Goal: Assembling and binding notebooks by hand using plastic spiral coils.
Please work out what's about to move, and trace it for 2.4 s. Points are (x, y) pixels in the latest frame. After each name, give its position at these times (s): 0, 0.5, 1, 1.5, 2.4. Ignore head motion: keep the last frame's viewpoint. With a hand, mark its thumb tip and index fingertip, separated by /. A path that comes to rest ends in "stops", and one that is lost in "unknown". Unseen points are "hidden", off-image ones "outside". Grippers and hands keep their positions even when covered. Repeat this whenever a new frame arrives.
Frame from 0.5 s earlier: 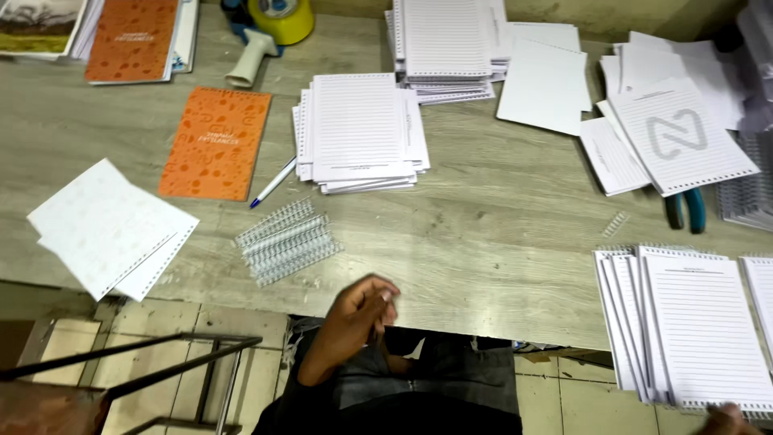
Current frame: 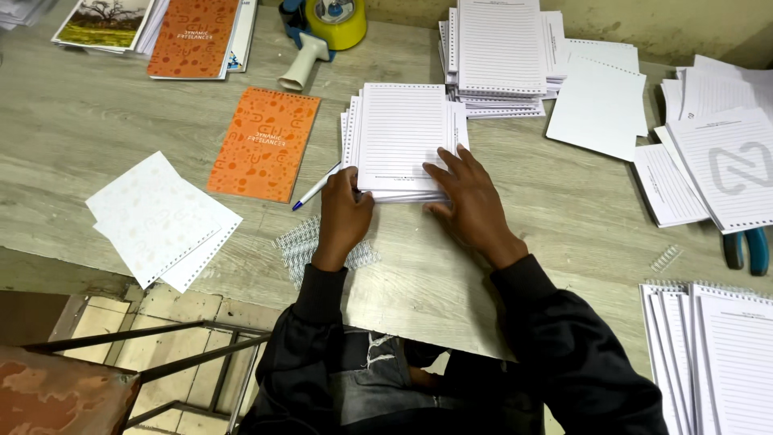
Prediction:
bundle of punched lined pages: (402, 137) (401, 135) (403, 150) (480, 248) (479, 255)
left hand: (367, 198)/(355, 174) (356, 166)/(360, 163) (386, 182)/(390, 179) (437, 246)/(449, 225) (438, 252)/(446, 256)
right hand: (426, 207)/(427, 171) (405, 196)/(414, 173) (427, 207)/(415, 190) (502, 276)/(524, 231) (511, 267)/(506, 257)

